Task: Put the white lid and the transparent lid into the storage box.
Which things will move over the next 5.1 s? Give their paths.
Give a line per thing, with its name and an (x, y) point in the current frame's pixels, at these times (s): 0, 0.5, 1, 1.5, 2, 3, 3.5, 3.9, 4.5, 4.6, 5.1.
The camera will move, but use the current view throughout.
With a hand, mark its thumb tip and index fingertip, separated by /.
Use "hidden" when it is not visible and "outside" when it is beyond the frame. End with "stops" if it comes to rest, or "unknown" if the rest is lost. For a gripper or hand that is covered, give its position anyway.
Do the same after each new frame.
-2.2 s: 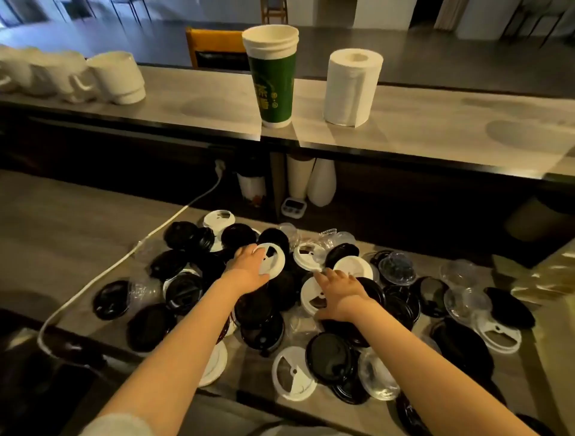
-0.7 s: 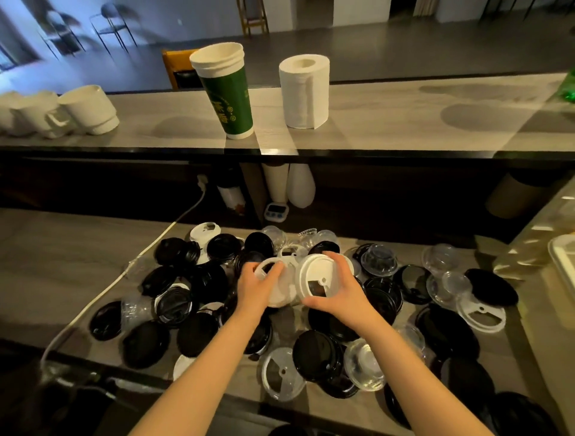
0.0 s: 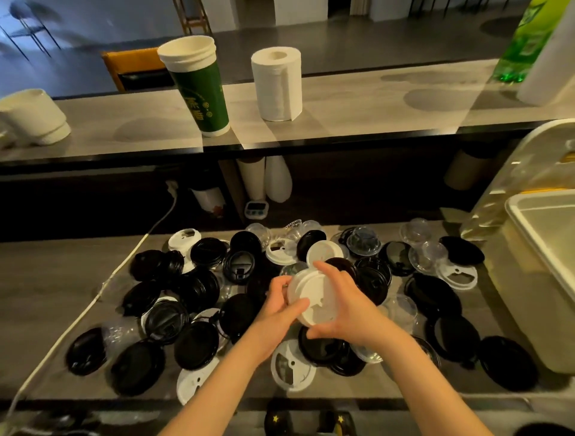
white cup lid: (301, 293) (289, 331) (216, 324) (220, 317) (238, 311) (285, 301) (321, 267) (459, 219) (574, 199) (571, 199) (568, 201)
white cup lid: (315, 297) (293, 328) (220, 321) (225, 313) hidden hidden hidden hidden hidden hidden hidden
white cup lid: (293, 365) (293, 365) (286, 367) (283, 329) (248, 308) (288, 299) (322, 266) (451, 218) (564, 196) stops
transparent dome lid: (368, 349) (368, 349) (368, 349) (368, 349) (368, 349) (368, 330) (401, 279) outside (561, 257) (559, 254) (549, 257)
left hand: (312, 298)/(300, 280) (278, 321)/(279, 312) (210, 320)/(205, 313) (217, 307)/(214, 303) (238, 303)/(242, 298) (282, 298)/(278, 285) (312, 263)/(309, 248) (432, 217)/(419, 204) (534, 184)/(519, 192) (532, 184)/(515, 193) (527, 188)/(518, 200)
right hand: (305, 330)/(312, 260) (306, 313)/(299, 308) (295, 371)/(275, 333) (272, 351)/(288, 308) (234, 336)/(248, 277) (354, 347)/(376, 309) (379, 290)/(412, 254) (524, 234)/(568, 188) (545, 262)/(551, 226) (544, 268)/(544, 231) (536, 273)/(539, 244)

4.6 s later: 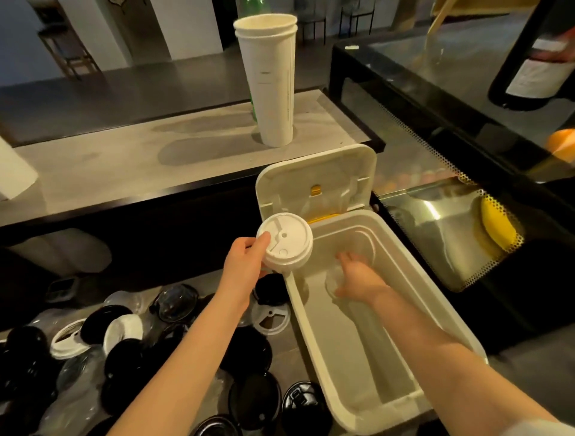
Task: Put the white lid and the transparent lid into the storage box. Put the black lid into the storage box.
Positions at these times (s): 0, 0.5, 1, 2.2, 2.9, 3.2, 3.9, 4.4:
white cup lid: (285, 244) (287, 245) (309, 251) (321, 309) stops
white cup lid: (285, 239) (287, 240) (309, 248) (321, 308) stops
black cup lid with tab: (254, 400) (254, 400) (254, 400) (254, 400) (254, 400) (254, 400) (250, 399) (255, 376)
black cup lid: (216, 428) (216, 428) (216, 428) (216, 428) (216, 428) (216, 428) outside outside
left hand: (263, 230)/(262, 238) (266, 232)/(267, 244) (294, 230)/(286, 237) (305, 285)/(288, 246) (274, 282)/(258, 248) (205, 307)/(192, 277) outside/(201, 400) outside/(215, 412)
right hand: (335, 294)/(336, 254) (336, 298)/(339, 265) (323, 244)/(319, 233) (336, 319)/(323, 296) (308, 272)/(305, 254) (259, 271)/(255, 254) (243, 434)/(239, 366) (234, 406)/(252, 344)

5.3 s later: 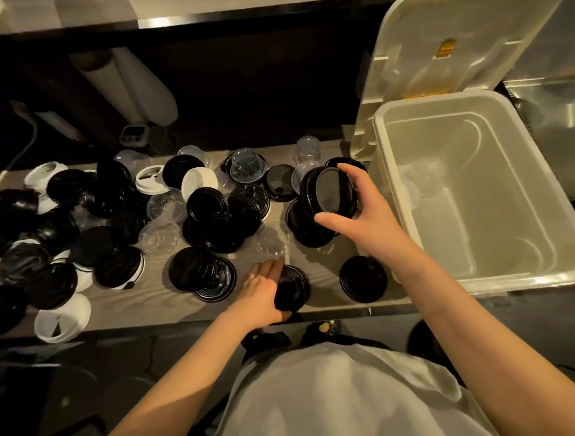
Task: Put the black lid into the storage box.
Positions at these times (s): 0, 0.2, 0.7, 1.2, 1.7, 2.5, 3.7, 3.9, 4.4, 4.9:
black cup lid with tab: (329, 194) (330, 195) (358, 171) (465, 155) (442, 215) stops
black cup lid: (288, 288) (292, 287) (303, 225) (398, 137) (434, 127) (467, 143) (427, 246) stops
left hand: (292, 311)/(283, 252) (300, 309)/(284, 252) (317, 248)/(287, 189) (401, 167)/(379, 99) (430, 161)/(424, 95) (448, 184)/(446, 101) (412, 197)/(400, 153) (410, 195)/(399, 147) (316, 200)/(310, 168) (313, 234)/(301, 200)
right hand: (314, 214)/(334, 164) (316, 216)/(332, 164) (343, 196)/(366, 136) (444, 170)/(479, 123) (439, 228)/(437, 195) (456, 142)/(457, 122) (407, 229)/(397, 218) (415, 202)/(409, 188) (371, 178)/(368, 152) (352, 292)/(355, 243)

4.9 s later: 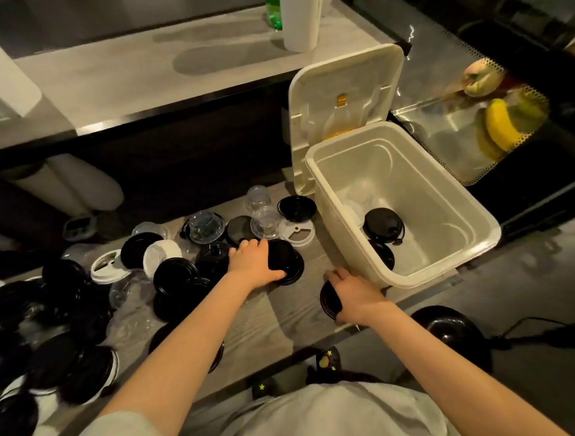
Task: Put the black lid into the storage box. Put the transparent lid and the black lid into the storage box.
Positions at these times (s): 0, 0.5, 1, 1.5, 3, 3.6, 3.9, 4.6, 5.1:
black cup lid: (336, 299) (324, 280) (308, 216) (387, 187) (386, 255) stops
black cup lid with tab: (281, 259) (279, 256) (251, 213) (332, 170) (373, 171) (393, 216) (388, 222) stops
left hand: (285, 272)/(266, 244) (288, 267)/(267, 236) (265, 233)/(235, 188) (345, 190)/(313, 143) (378, 191)/(352, 141) (361, 202)/(336, 171) (358, 202)/(335, 175) (293, 208)/(272, 180) (208, 235)/(191, 216)
right hand: (336, 314)/(325, 268) (315, 301)/(324, 253) (292, 240)/(310, 189) (381, 207)/(380, 165) (378, 153)/(370, 145) (394, 199)/(380, 202) (390, 204)/(377, 206) (332, 170)/(325, 158) (266, 229)/(258, 199)

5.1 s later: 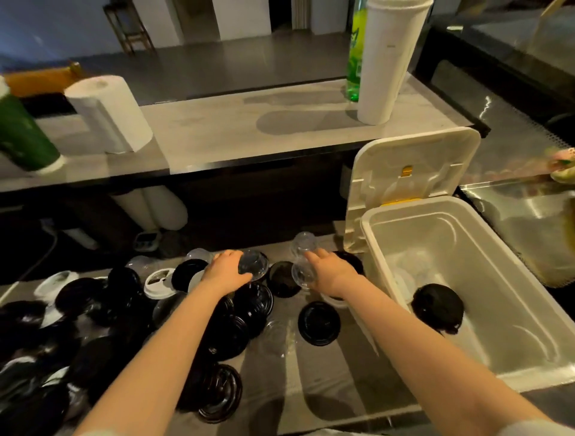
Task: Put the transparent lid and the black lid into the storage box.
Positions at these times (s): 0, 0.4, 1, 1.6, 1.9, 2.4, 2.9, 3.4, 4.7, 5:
transparent dome lid: (252, 264) (251, 264) (235, 241) (205, 262) (213, 269) (223, 289) (225, 288) (228, 283) (223, 276) (210, 287)
transparent dome lid: (305, 272) (304, 271) (267, 257) (202, 265) (201, 269) (216, 290) (218, 289) hidden hidden hidden
transparent dome lid: (278, 338) (278, 338) (278, 338) (278, 338) (278, 338) (278, 338) (270, 286) (233, 281) hidden hidden
transparent dome lid: (305, 245) (305, 245) (305, 245) (305, 245) (305, 245) (305, 245) (305, 245) (305, 245) (218, 274) (230, 267)
left hand: (251, 274)/(240, 252) (255, 270)/(240, 243) (233, 244)/(217, 228) (212, 278)/(195, 250) (188, 258)/(214, 257) (221, 284)/(210, 275) (209, 274)/(211, 276) (210, 271)/(218, 273) (196, 257)/(213, 260) (188, 272)/(193, 274)
right hand: (307, 282)/(305, 249) (301, 282)/(305, 253) (254, 269)/(266, 226) (197, 255)/(203, 230) (204, 263)/(200, 232) (260, 318)/(260, 293) (257, 295)/(259, 267) (217, 302)/(220, 257) (212, 291)/(224, 253) (214, 297)/(221, 258)

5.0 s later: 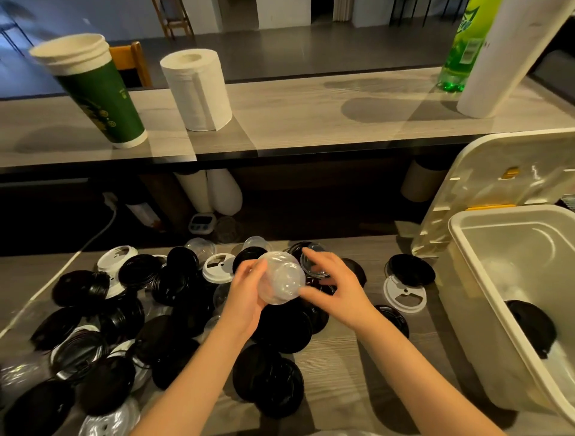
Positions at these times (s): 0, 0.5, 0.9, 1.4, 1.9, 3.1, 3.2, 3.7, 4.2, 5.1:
black cup lid: (392, 322) (392, 322) (392, 322) (392, 322) (392, 322) (472, 274) (515, 265) (538, 358) (536, 372) outside
transparent dome lid: (279, 278) (256, 267) (259, 262) (274, 288) (330, 321) (390, 266) (414, 262) (492, 271) (505, 277) (563, 249)
transparent dome lid: (313, 260) (307, 257) (279, 263) (281, 289) (331, 320) (389, 266) (413, 262) (492, 271) (505, 277) (558, 248)
left hand: (264, 260)/(269, 263) (242, 258)/(242, 256) (257, 251)/(254, 247) (263, 276)/(268, 269) (340, 318)/(326, 299) (384, 264)/(373, 251) (410, 262)/(398, 249) (497, 272)/(465, 256) (498, 280)/(479, 264) (568, 234)/(504, 217)
right hand: (296, 290)/(301, 249) (308, 261)/(310, 233) (275, 282)/(286, 245) (293, 293)/(298, 255) (365, 316)/(354, 305) (462, 270)/(489, 251) (501, 258)/(528, 238) (512, 351)/(492, 322) (503, 355)/(483, 337) outside/(564, 217)

